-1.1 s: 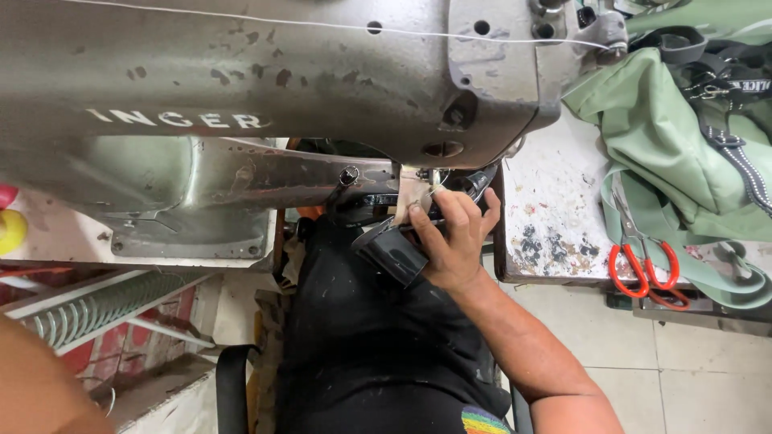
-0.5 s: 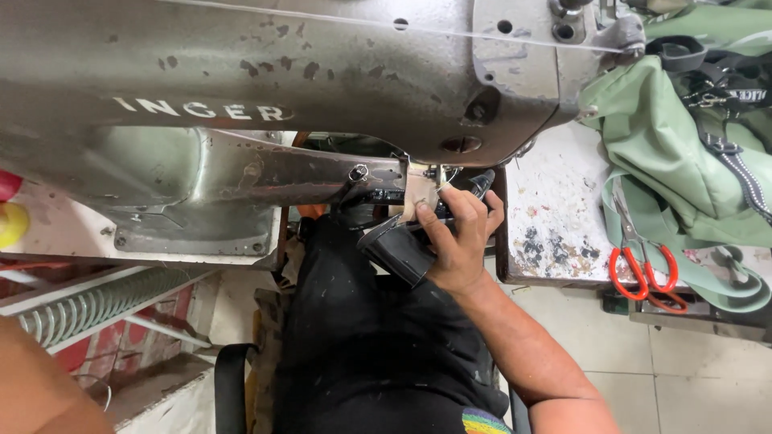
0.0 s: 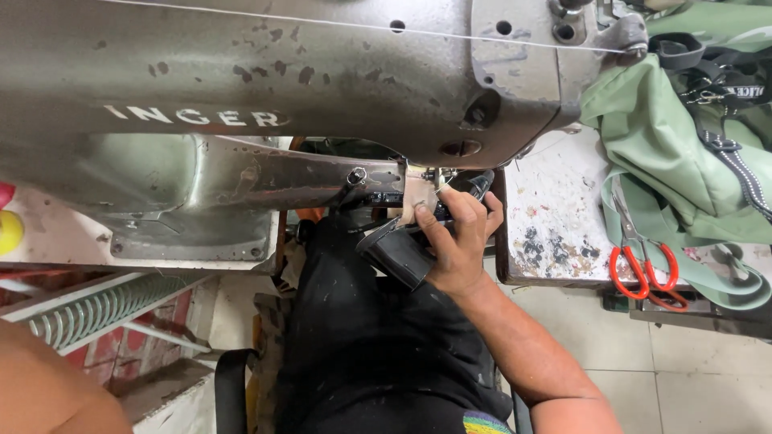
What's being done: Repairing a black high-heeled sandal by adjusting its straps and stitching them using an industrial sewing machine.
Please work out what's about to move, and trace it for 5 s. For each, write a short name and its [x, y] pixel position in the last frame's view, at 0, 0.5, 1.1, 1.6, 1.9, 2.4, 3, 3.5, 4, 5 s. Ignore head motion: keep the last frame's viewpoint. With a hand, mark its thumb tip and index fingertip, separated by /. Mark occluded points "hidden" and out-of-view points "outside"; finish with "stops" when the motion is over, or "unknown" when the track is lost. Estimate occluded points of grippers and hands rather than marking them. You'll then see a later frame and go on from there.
black high-heeled sandal with beige-lined straps: [417, 216] [416, 214] [438, 215] [452, 203] [447, 200] [449, 197] [442, 195] [449, 192] stops
right hand: [417, 246]/[411, 208] [386, 307]/[449, 251] [473, 275]/[473, 239] [511, 207]/[549, 182] [459, 187]/[460, 181] [456, 191]/[462, 162] [453, 219]/[452, 186] [461, 215]/[458, 185] [465, 209]/[459, 180] [466, 202]/[458, 181]

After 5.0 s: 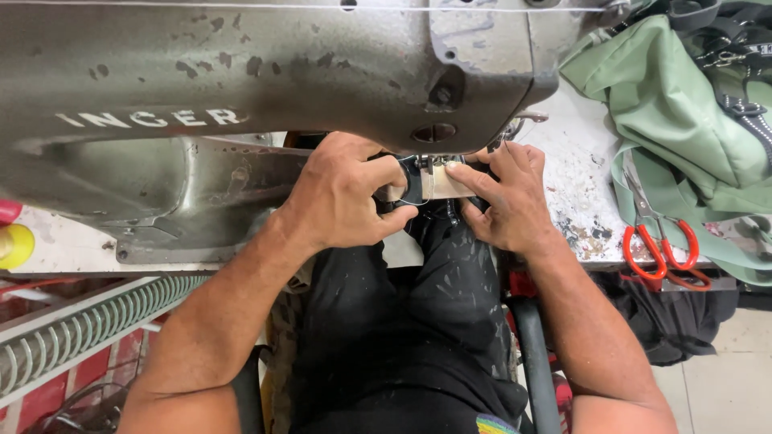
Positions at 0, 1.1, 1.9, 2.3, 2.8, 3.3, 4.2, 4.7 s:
black high-heeled sandal with beige-lined straps: [445, 183] [444, 181] [446, 177] [447, 172] [450, 171] [453, 167] stops
left hand: [403, 204]/[391, 192] [406, 203]/[395, 189] [406, 193]/[388, 187] [406, 191]/[388, 185] [408, 183]/[394, 174] [413, 183]/[396, 175] [408, 177]/[396, 168] [407, 175]/[394, 163]
right hand: [460, 193]/[450, 172] [466, 192]/[453, 169] [467, 190]/[455, 163] [467, 188]/[455, 160] [467, 186]/[452, 156] [469, 181]/[456, 151] [467, 180]/[454, 149] [468, 182]/[460, 155]

